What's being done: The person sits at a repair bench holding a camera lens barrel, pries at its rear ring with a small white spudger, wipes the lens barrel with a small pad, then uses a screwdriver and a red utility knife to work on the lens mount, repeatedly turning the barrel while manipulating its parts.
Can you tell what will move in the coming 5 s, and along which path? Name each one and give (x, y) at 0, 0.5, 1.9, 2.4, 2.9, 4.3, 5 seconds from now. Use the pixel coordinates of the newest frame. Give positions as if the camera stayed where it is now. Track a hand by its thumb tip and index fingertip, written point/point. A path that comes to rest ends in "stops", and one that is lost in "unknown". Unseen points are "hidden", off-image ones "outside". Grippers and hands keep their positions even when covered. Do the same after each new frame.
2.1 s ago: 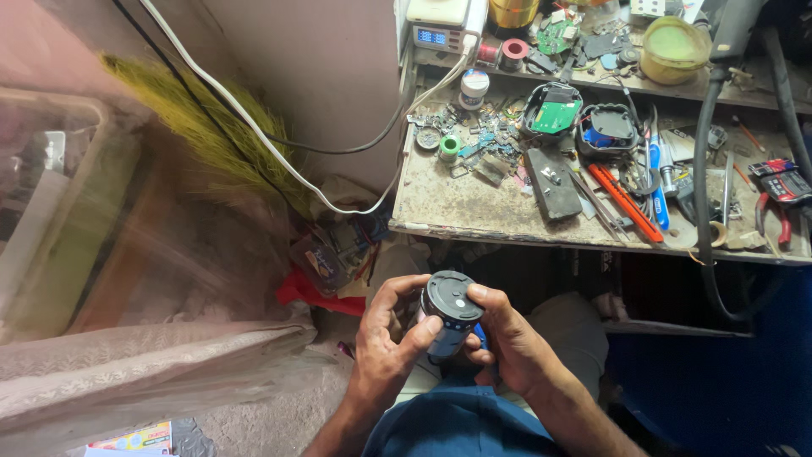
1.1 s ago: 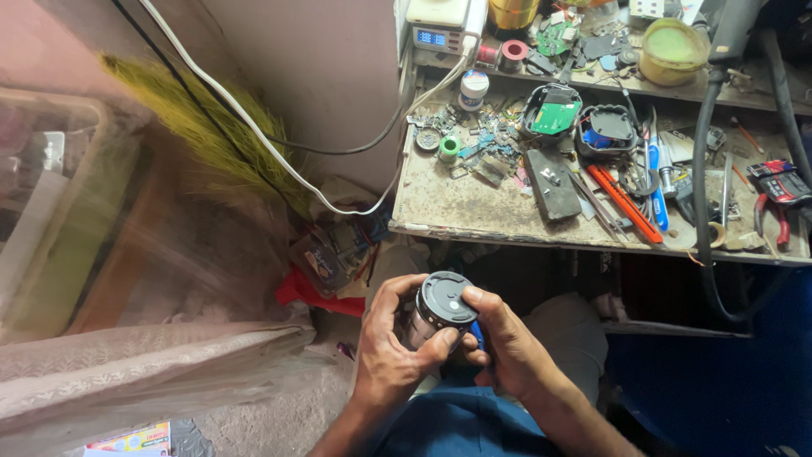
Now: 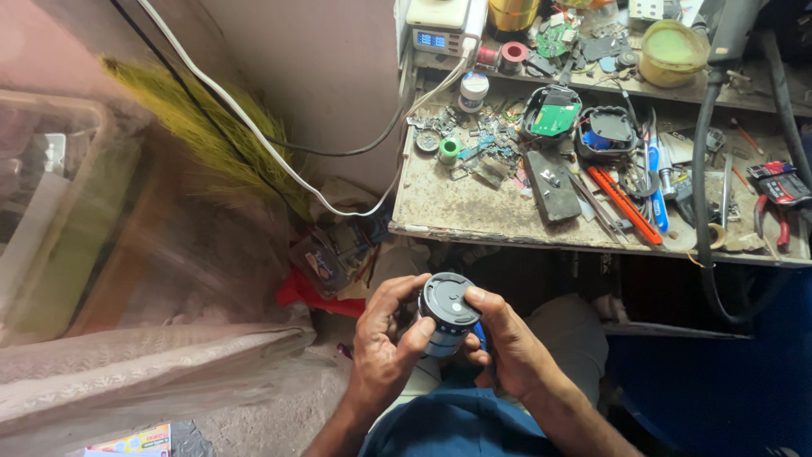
silver and black cylindrical barrel: (445, 315) (446, 315) (445, 316) (446, 319) (436, 315) (462, 312) (456, 323)
blue pen-style screwdriver: (480, 334) (480, 335) (482, 331) (483, 307) (481, 310) (499, 338) (488, 346)
left hand: (428, 324)/(424, 282) (431, 326)/(427, 280) (425, 316)/(427, 279) (434, 314)/(435, 283) (405, 295)/(433, 273) (465, 366)/(428, 269) (477, 372)/(444, 278)
right hand: (474, 288)/(452, 313) (476, 292)/(454, 315) (471, 299)/(449, 304) (466, 313)/(454, 293) (490, 283)/(458, 291) (502, 288)/(473, 313) (499, 278)/(465, 334)

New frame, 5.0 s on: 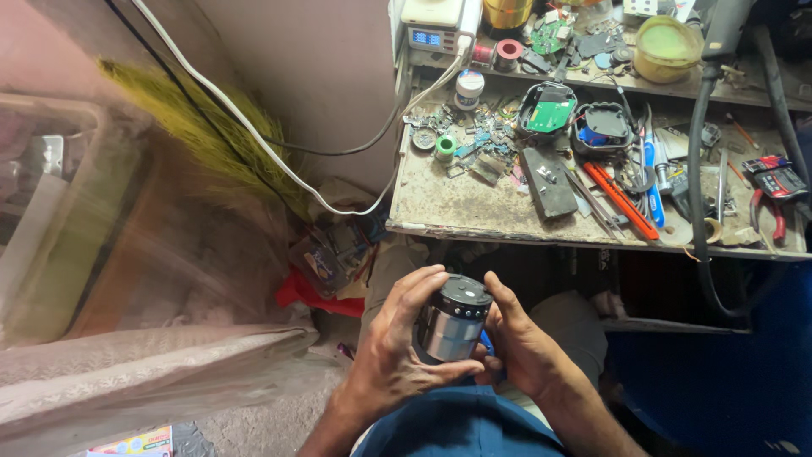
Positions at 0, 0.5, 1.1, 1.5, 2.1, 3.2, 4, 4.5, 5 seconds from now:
silver and black cylindrical barrel: (454, 319) (438, 306) (433, 304) (436, 310) (431, 329) (433, 341) (431, 340) (432, 337) (434, 334)
blue pen-style screwdriver: (486, 341) (478, 325) (489, 314) (491, 319) (483, 332) hidden hidden hidden hidden
left hand: (475, 367)/(441, 274) (463, 355)/(414, 260) (440, 330)/(410, 270) (420, 323)/(409, 270) (418, 368)/(405, 264) (380, 349)/(447, 304) (388, 360)/(452, 292) (396, 368)/(452, 291) (404, 370)/(452, 291)
right hand: (496, 274)/(463, 330) (468, 339)/(446, 304) (443, 350)/(460, 293) (443, 363)/(464, 298) (437, 371)/(464, 300) (454, 367)/(463, 336) (457, 360)/(464, 329) (452, 358)/(462, 319) (454, 359)/(465, 312)

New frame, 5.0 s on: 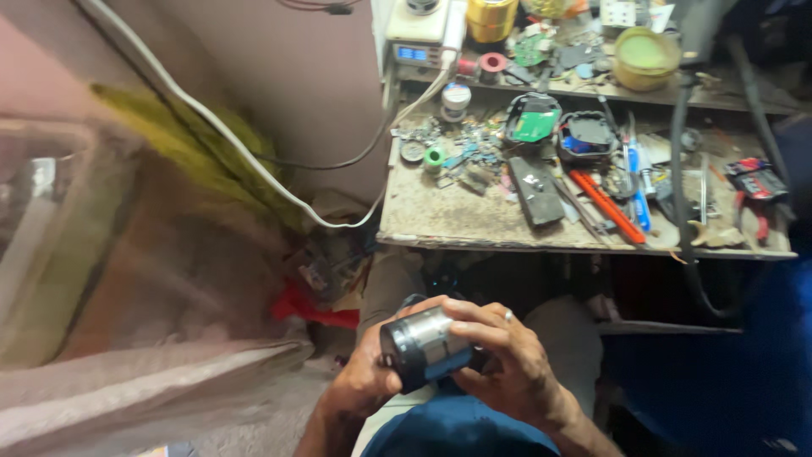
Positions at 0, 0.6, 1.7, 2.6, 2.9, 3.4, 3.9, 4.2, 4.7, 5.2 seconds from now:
silver and black cylindrical barrel: (425, 345) (401, 326) (408, 323) (371, 320) (374, 314) (391, 307) (414, 316) (416, 321) (427, 323) (423, 323)
small white plastic spudger: hidden hidden hidden hidden (621, 200) (551, 250) (507, 296) (494, 313) (483, 327) (477, 327)
left hand: (395, 383)/(443, 302) (414, 385)/(389, 285) (437, 365)/(394, 285) (386, 375)/(360, 281) (394, 357)/(362, 280) (420, 330)/(382, 276) (445, 348)/(386, 279) (435, 350)/(397, 281) (443, 354)/(407, 282) (433, 354)/(407, 280)
right hand: (447, 370)/(455, 323) (474, 227)/(474, 211) (589, 232)/(594, 224) (572, 212)/(582, 215) (627, 207)/(627, 205) (559, 258)/(547, 247) (516, 302)/(509, 290) (499, 319)/(492, 305) (488, 335)/(482, 324) (482, 334)/(475, 325)

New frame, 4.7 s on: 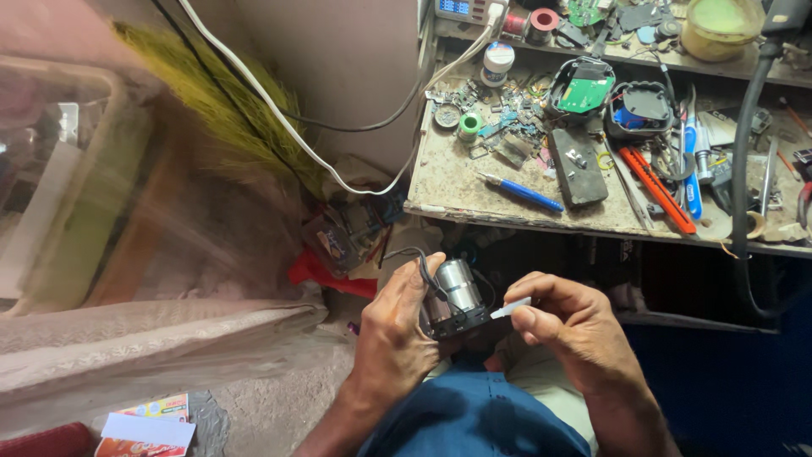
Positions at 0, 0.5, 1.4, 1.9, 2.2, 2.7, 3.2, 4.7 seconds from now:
silver and black cylindrical barrel: (454, 298) (450, 298) (453, 298) (452, 301) (457, 298) (453, 298) (453, 298) (434, 289)
small white plastic spudger: (511, 307) (505, 306) (491, 311) (483, 317) (509, 311) (486, 317) (489, 317) (533, 307)
left hand: (469, 332)/(437, 254) (458, 330)/(437, 252) (458, 329)/(440, 252) (462, 328)/(437, 253) (456, 328)/(439, 253) (448, 328)/(435, 251) (445, 326)/(433, 253) (449, 340)/(428, 244)
right hand: (516, 316)/(511, 304) (510, 314)/(503, 304) (491, 321)/(486, 309) (485, 328)/(483, 313) (509, 323)/(505, 302) (489, 326)/(485, 311) (490, 328)/(485, 312) (542, 315)/(530, 304)

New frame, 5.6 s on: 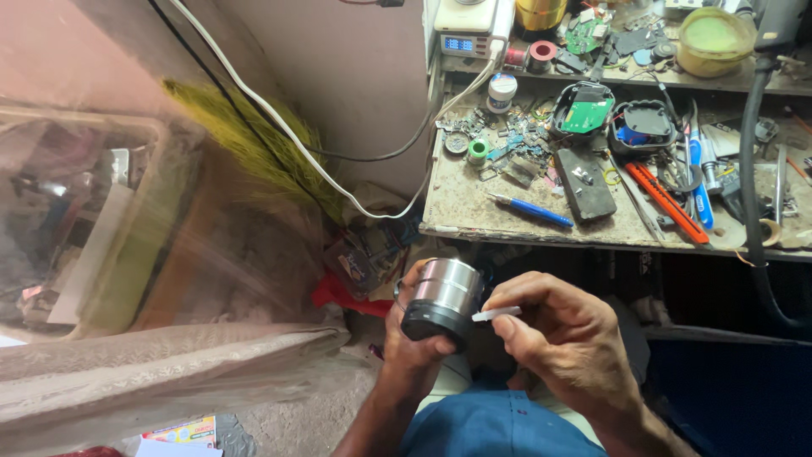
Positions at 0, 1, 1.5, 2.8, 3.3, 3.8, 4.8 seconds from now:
small white plastic spudger: (496, 314) (479, 327) (484, 329) (481, 334) (479, 338) (474, 338) (472, 342)
left hand: (450, 348)/(437, 258) (462, 364)/(438, 265) (461, 368)/(438, 266) (459, 365)/(437, 264) (451, 368)/(434, 265) (453, 370)/(436, 267) (447, 366)/(436, 264)
right hand: (498, 323)/(492, 313) (481, 335)/(475, 318) (489, 337)/(482, 322) (485, 341)/(480, 327) (483, 343)/(479, 329) (476, 345)/(475, 328) (476, 352)/(470, 333)

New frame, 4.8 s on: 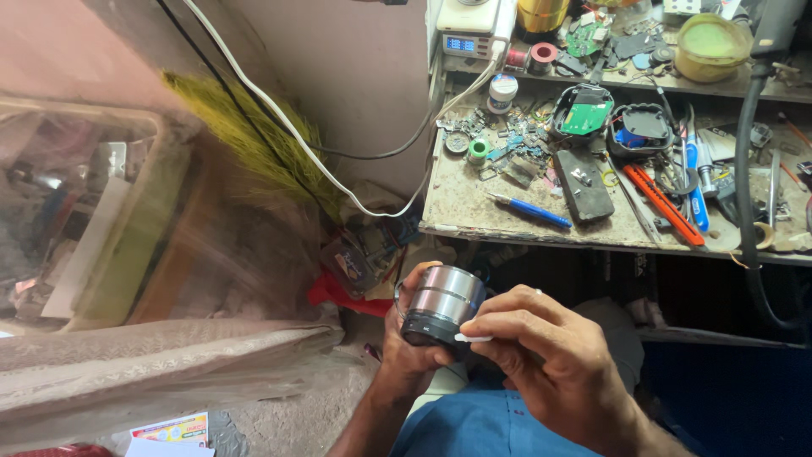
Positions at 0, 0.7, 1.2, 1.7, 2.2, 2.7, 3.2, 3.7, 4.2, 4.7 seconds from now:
silver and black cylindrical barrel: (440, 308) (444, 309) (445, 310) (444, 311) (441, 308) (442, 308) (440, 313) (470, 323) stops
small white plastic spudger: (473, 338) (485, 327) (467, 335) (465, 336) (461, 332) (462, 335) (467, 349) (553, 310) (522, 335) (532, 331)
left hand: (447, 362)/(436, 261) (449, 362)/(439, 262) (453, 361)/(439, 264) (454, 367)/(442, 265) (446, 363)/(439, 264) (449, 364)/(440, 261) (444, 369)/(438, 267) (497, 369)/(455, 277) (496, 361)/(456, 276) (491, 358)/(453, 275)
right hand: (477, 347)/(471, 329) (485, 334)/(487, 320) (472, 337)/(473, 323) (473, 332)/(473, 325) (468, 328)/(468, 321) (468, 332)/(471, 323) (468, 345)/(472, 333) (559, 314)/(556, 299) (526, 343)/(527, 321) (534, 336)/(533, 312)

